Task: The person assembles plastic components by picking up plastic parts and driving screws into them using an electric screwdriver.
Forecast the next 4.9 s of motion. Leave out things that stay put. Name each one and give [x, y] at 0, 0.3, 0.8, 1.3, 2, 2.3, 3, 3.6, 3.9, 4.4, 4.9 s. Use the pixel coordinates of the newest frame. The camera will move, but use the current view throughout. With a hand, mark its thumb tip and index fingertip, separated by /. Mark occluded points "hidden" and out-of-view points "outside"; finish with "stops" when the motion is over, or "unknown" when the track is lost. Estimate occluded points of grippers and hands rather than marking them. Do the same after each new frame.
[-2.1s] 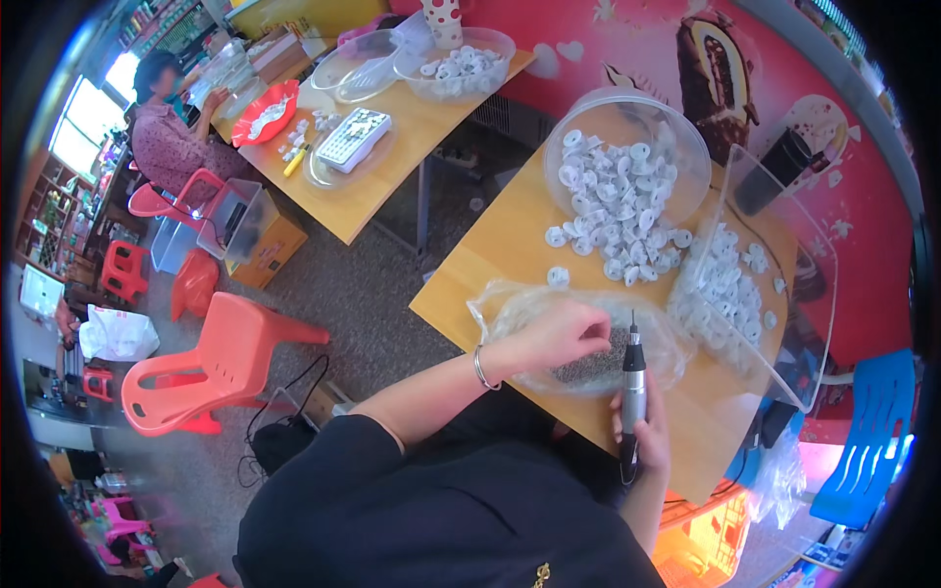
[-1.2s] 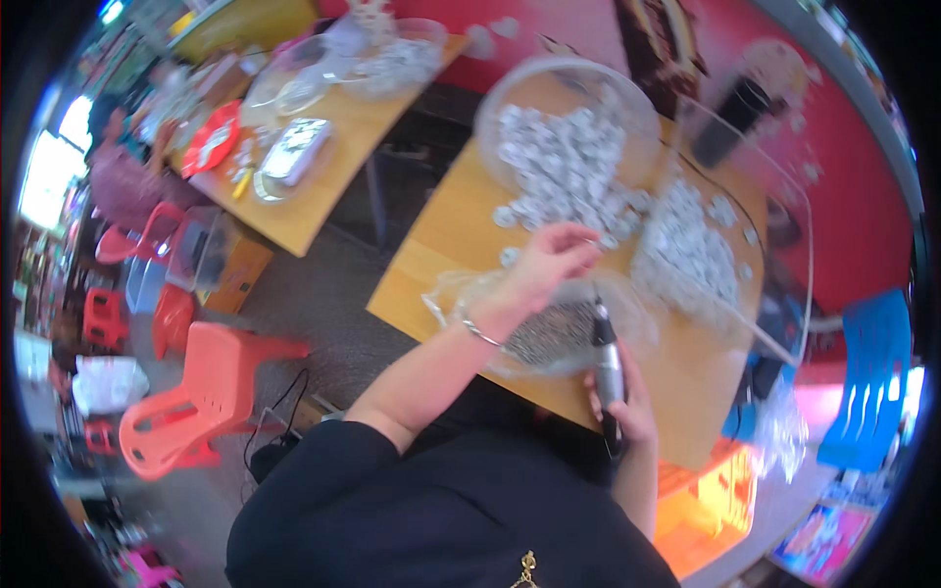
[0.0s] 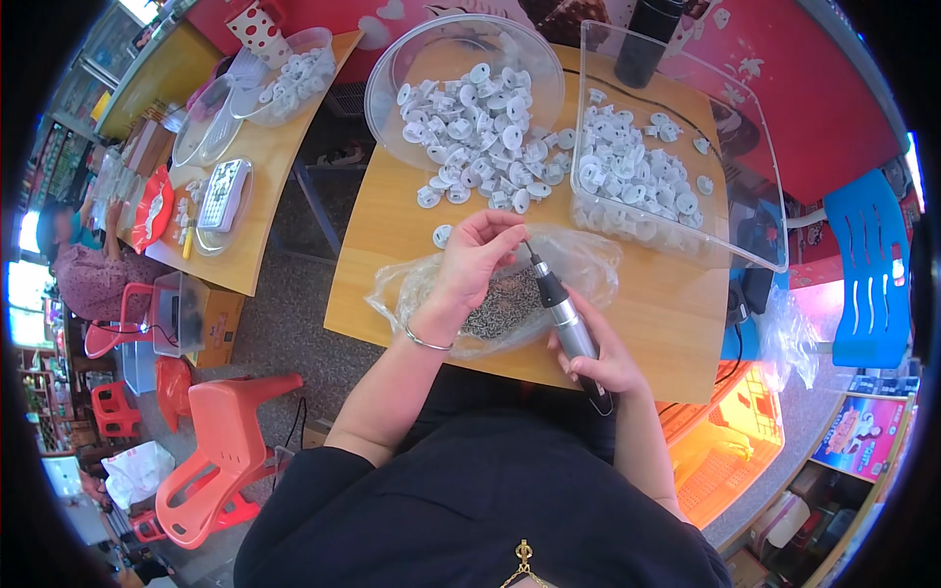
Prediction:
white round plastic part: [443, 235] [443, 235] [447, 233] [467, 212] [517, 233] [519, 233] [521, 231] [522, 231] [521, 232] [521, 232] [512, 228]
left hand: [523, 227]/[522, 218] [524, 230]/[522, 218] [456, 216]/[451, 204] [468, 210]/[471, 194] [510, 220]/[523, 210] [512, 222]/[524, 211] [514, 224]/[525, 213] [517, 228]/[526, 217] [518, 228]/[527, 217] [520, 226]/[525, 218] [508, 212]/[515, 207]

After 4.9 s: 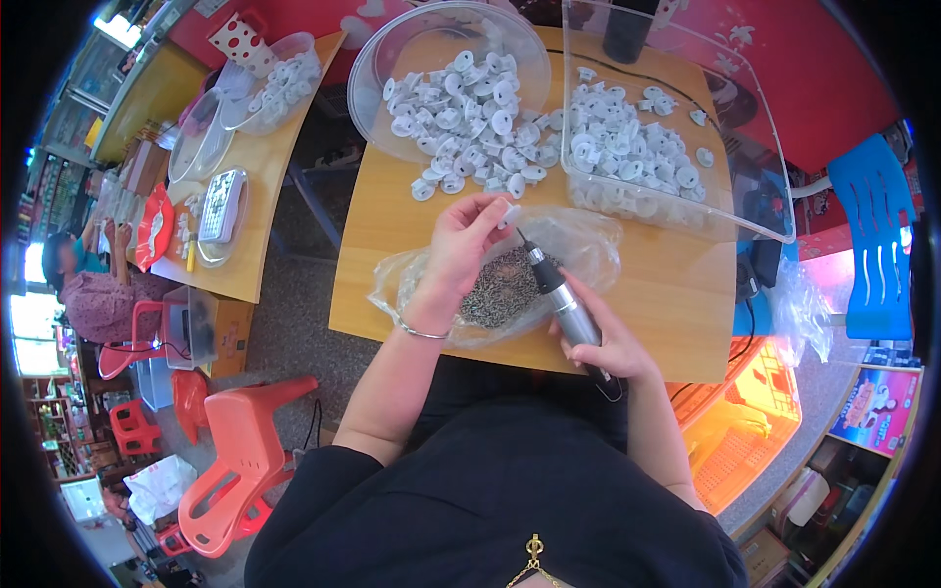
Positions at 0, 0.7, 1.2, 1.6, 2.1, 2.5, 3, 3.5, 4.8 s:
left hand: [503, 199]/[511, 193] [544, 201]/[539, 198] [515, 285]/[514, 277] [506, 234]/[507, 229] [509, 212]/[505, 199] [515, 213]/[513, 193] [516, 217]/[517, 195] [521, 218]/[524, 194] [512, 189]/[503, 182]
right hand: [574, 354]/[565, 272] [592, 336]/[574, 266] [595, 331]/[571, 264] [586, 342]/[570, 264] [590, 353]/[568, 268] [590, 356]/[568, 269] [590, 355]/[566, 270] [584, 351]/[566, 271] [594, 351]/[569, 267]

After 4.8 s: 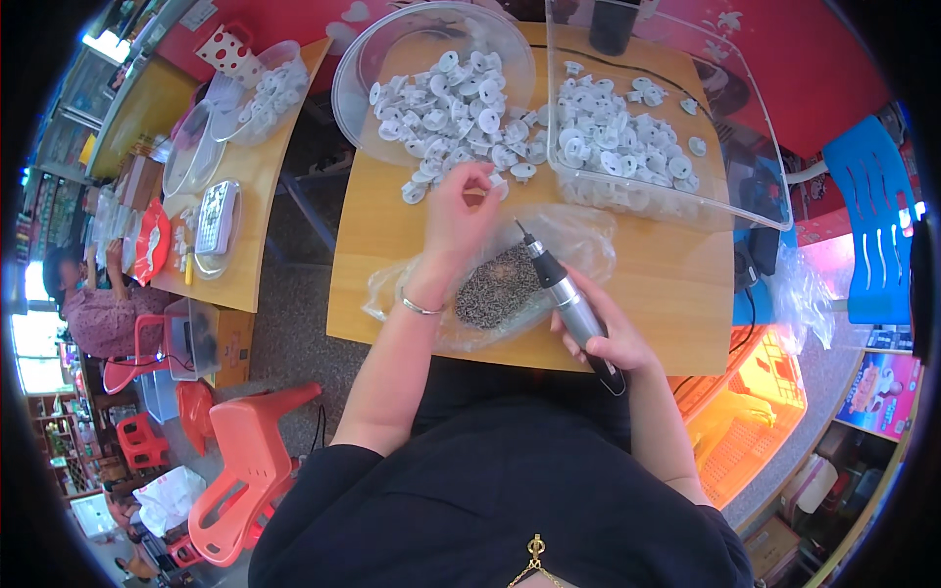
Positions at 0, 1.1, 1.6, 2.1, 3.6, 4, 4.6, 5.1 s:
white round plastic part: [498, 184] [507, 217] [507, 216] [508, 215] hidden [509, 217] [507, 221] hidden
left hand: [504, 188]/[494, 182] [494, 211]/[501, 201] stops
right hand: [591, 348]/[564, 264] [572, 347]/[559, 270] [572, 348]/[558, 270] [572, 349]/[558, 271] [567, 346]/[557, 272] [566, 346]/[556, 271] [563, 347]/[556, 269] [589, 329]/[567, 266]

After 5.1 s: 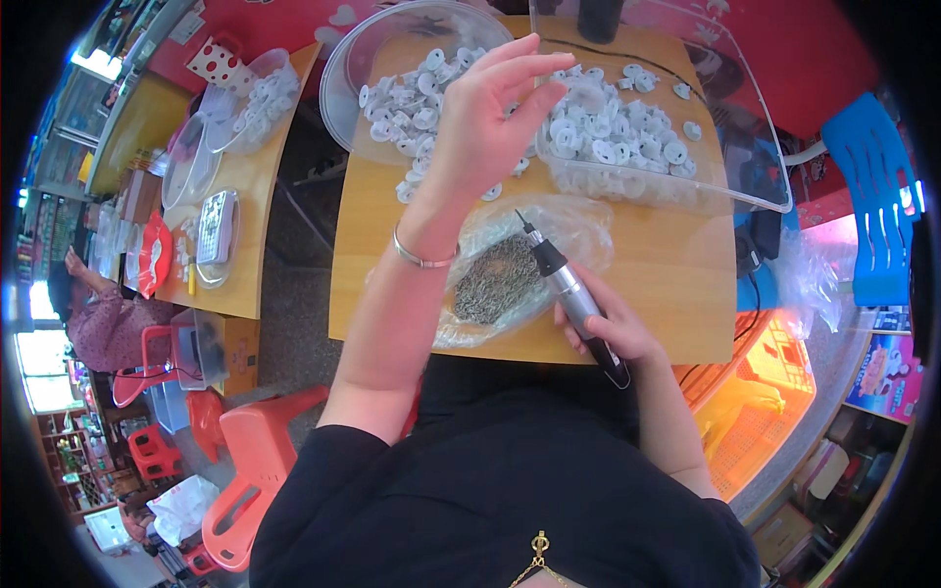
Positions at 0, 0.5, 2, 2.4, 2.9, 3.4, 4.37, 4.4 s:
silver and black electric screwdriver: [573, 295] [589, 285] [573, 299] stops
white round plastic part: [491, 191] [491, 191] [491, 191] [491, 191] [491, 191] [494, 186] [505, 213] [505, 213]
left hand: [547, 83]/[549, 70] [522, 271]/[520, 262] [499, 209]/[499, 198] [501, 211]/[500, 201] [482, 185]/[478, 172] [499, 191]/[497, 176] [492, 206]/[504, 193] [492, 206]/[504, 193]
right hand: [588, 321]/[565, 257] [610, 313]/[575, 256] [582, 337]/[560, 271] [581, 336]/[561, 269] unknown

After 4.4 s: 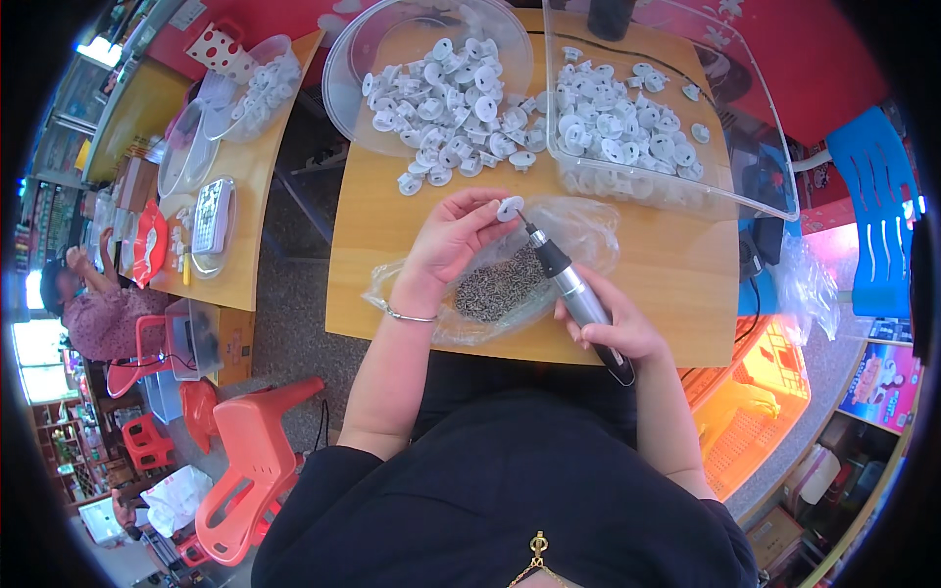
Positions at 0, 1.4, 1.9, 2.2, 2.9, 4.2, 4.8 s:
white round plastic part: [509, 209] [511, 209] [513, 209] [512, 209] [512, 119] hidden hidden
left hand: [495, 202]/[507, 188] [501, 208]/[509, 196] [503, 211]/[511, 198] [503, 210]/[511, 198] [503, 127]/[506, 116] [511, 248]/[513, 244] [492, 205]/[490, 196]

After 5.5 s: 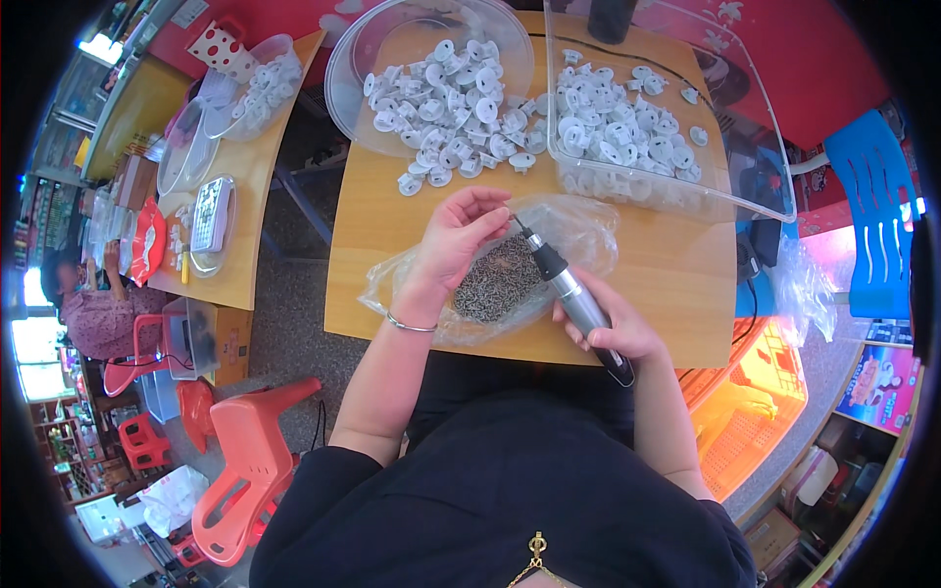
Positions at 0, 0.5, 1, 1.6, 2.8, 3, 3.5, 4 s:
white round plastic part: [522, 160] [522, 160] [521, 159] [496, 189] [509, 203] stops
left hand: [507, 209]/[508, 192] [512, 211]/[513, 188] [511, 166]/[513, 149] [503, 200]/[503, 181] [496, 199]/[507, 184] [498, 199]/[509, 184] [501, 201]/[510, 187] [504, 208]/[513, 194]

